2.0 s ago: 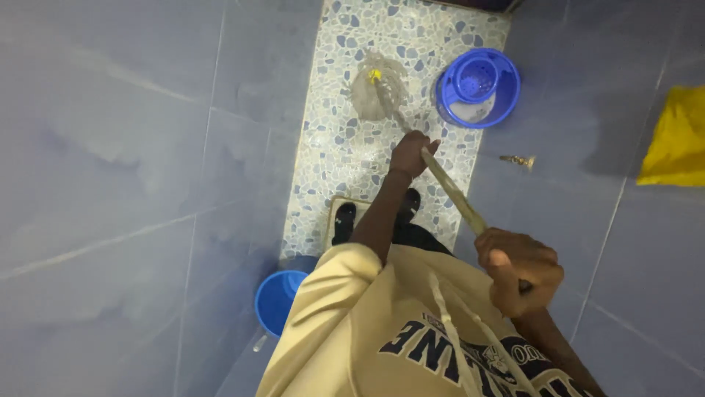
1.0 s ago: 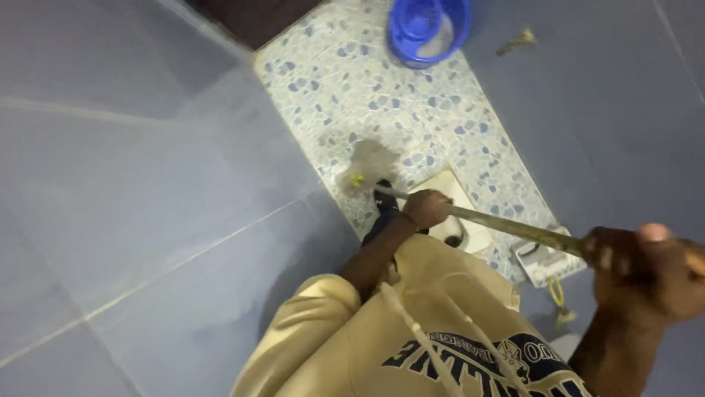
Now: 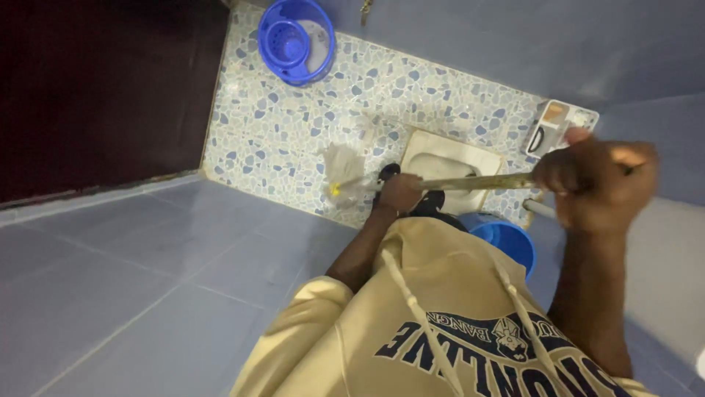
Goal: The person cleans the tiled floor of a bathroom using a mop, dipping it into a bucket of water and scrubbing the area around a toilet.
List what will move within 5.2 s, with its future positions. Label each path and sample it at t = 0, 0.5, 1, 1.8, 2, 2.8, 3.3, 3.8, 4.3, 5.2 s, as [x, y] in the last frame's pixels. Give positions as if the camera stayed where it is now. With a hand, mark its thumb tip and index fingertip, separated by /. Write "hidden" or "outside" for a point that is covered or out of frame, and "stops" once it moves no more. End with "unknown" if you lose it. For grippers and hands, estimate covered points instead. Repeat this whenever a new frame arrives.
string mop with long handle: [432, 184] [464, 136] [443, 175] [450, 135] [436, 168] [450, 128] [417, 193] [436, 122] [405, 187] [468, 156]
left hand: [423, 189]/[422, 182] [464, 123]/[458, 131] [427, 179]/[431, 174] [444, 122]/[435, 129] [424, 163]/[418, 168] [438, 121]/[435, 123] [400, 197]/[401, 188] [428, 112]/[421, 118] [392, 193]/[390, 191] [452, 155]/[451, 156]
right hand: [586, 137]/[587, 196] [542, 208]/[552, 261] [590, 180]/[583, 193] [582, 186]/[578, 244] [599, 176]/[589, 212] [564, 188]/[556, 225] [546, 176]/[547, 219] [523, 195]/[521, 238] [537, 182]/[533, 206] outside/[656, 217]

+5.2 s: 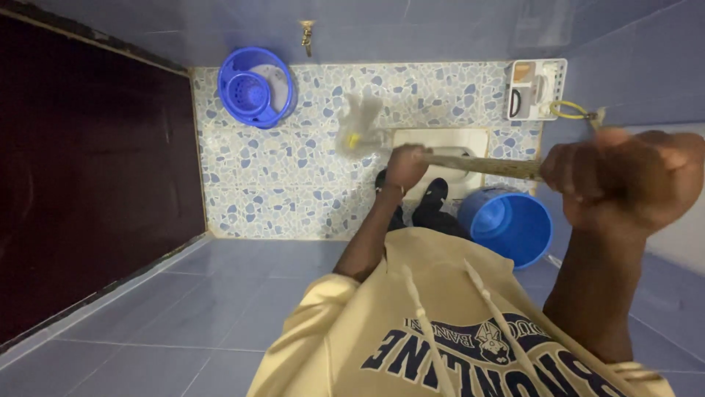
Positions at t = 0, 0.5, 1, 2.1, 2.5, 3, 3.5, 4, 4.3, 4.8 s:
string mop with long handle: [436, 160] [428, 200] [451, 150] [483, 166] [564, 161] [474, 179] [520, 166] [549, 167] [459, 188] [548, 161]
left hand: [428, 155]/[428, 156] [414, 198]/[413, 198] [450, 136]/[444, 141] [458, 162]/[463, 159] [546, 157]/[534, 159] [444, 187]/[449, 176] [491, 159]/[489, 160] [517, 170]/[517, 169] [431, 193]/[432, 184] [521, 153]/[523, 144]
right hand: [670, 146]/[614, 188] [579, 191]/[579, 240] [555, 202]/[562, 240] [653, 257]/[641, 304] [644, 243]/[647, 285] [672, 218]/[659, 255] [601, 279]/[615, 318] outside [642, 227]/[631, 268] [608, 242]/[622, 290]

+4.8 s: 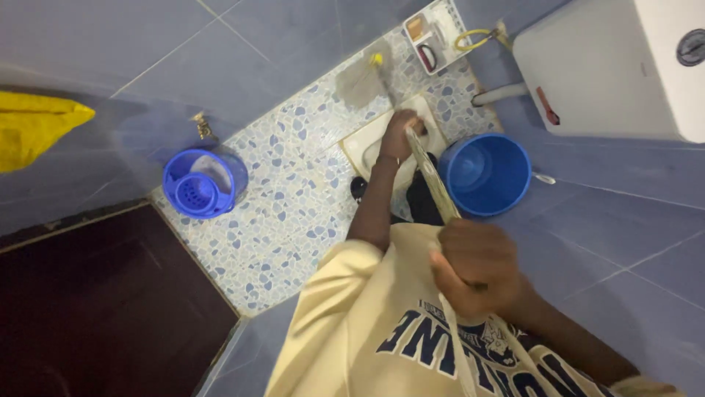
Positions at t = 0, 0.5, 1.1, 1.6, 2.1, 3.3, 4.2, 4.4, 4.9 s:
string mop with long handle: [416, 146] [415, 170] [388, 161] [390, 200] [372, 199] [309, 191] [335, 195] [354, 205] [360, 199]
left hand: [421, 125]/[418, 117] [416, 165]/[410, 166] [396, 143]/[395, 141] [386, 194]/[387, 185] [370, 187]/[374, 184] [331, 163]/[331, 160] [353, 168]/[352, 175] [367, 183]/[364, 190] [367, 179]/[367, 182]
right hand: [431, 248]/[464, 285] [542, 187]/[557, 212] [467, 247]/[487, 287] [484, 209]/[502, 246] [470, 280]/[487, 306] [331, 279]/[364, 307] [386, 263]/[411, 305] [417, 248]/[441, 305] [442, 251]/[448, 283]

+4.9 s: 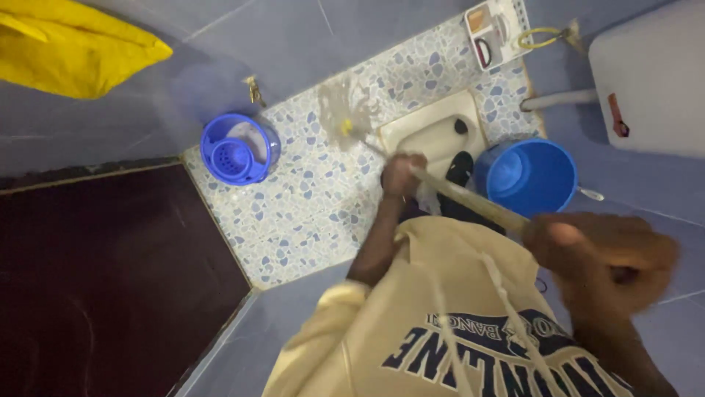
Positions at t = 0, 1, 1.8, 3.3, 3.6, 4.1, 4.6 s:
string mop with long handle: [427, 179] [420, 202] [402, 179] [360, 207] [368, 212] [369, 222] [318, 235]
left hand: [422, 164]/[421, 167] [425, 189]/[422, 193] [412, 153]/[401, 163] [419, 292]/[417, 299] [283, 356]/[332, 339] [344, 382]/[365, 371] outside/[272, 394]
right hand: [564, 230]/[561, 267] [560, 217]/[578, 274] [526, 247]/[539, 273] [340, 196]/[357, 195] [359, 210]/[368, 201] [370, 202]/[380, 198] [339, 215]/[336, 214]

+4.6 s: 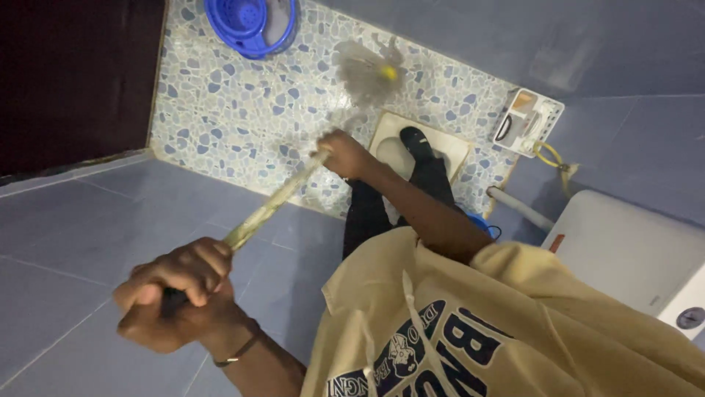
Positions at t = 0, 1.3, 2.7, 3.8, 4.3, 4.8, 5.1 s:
string mop with long handle: [312, 165] [391, 165] [368, 165] [404, 188] [436, 187] [403, 197] [398, 204]
left hand: [136, 298]/[183, 297] [314, 231]/[326, 242] [356, 337]/[341, 325] [482, 340]/[462, 329] [430, 289]/[413, 300] [473, 335]/[456, 344] [373, 329]/[361, 341]
right hand: [322, 158]/[320, 154] [390, 157]/[385, 153] [341, 147]/[348, 149] [355, 172]/[369, 168] [413, 173]/[409, 167] [356, 168]/[368, 169] [374, 190]/[374, 185]

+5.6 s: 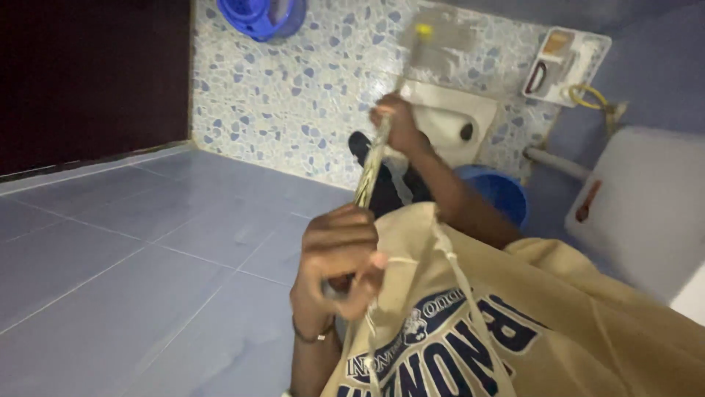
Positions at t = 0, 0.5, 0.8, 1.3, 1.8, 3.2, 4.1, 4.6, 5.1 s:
string mop with long handle: [380, 139] [352, 141] [424, 152] [354, 125] [390, 135] [364, 107] [371, 142] [319, 127] [382, 138]
left hand: [374, 263]/[372, 256] [285, 223]/[280, 237] [401, 251]/[378, 261] [386, 243]/[370, 238] [308, 189]/[315, 209] [305, 200]/[300, 218] [330, 248]/[318, 261] [220, 223]/[236, 235] [327, 228]/[320, 239]
right hand: [372, 118]/[383, 123] [354, 137]/[355, 133] [415, 138]/[422, 140] [342, 112]/[350, 107] [403, 125]/[398, 120] [365, 116]/[371, 114] [372, 139]/[381, 138] [324, 127]/[329, 123] [382, 134]/[385, 133]

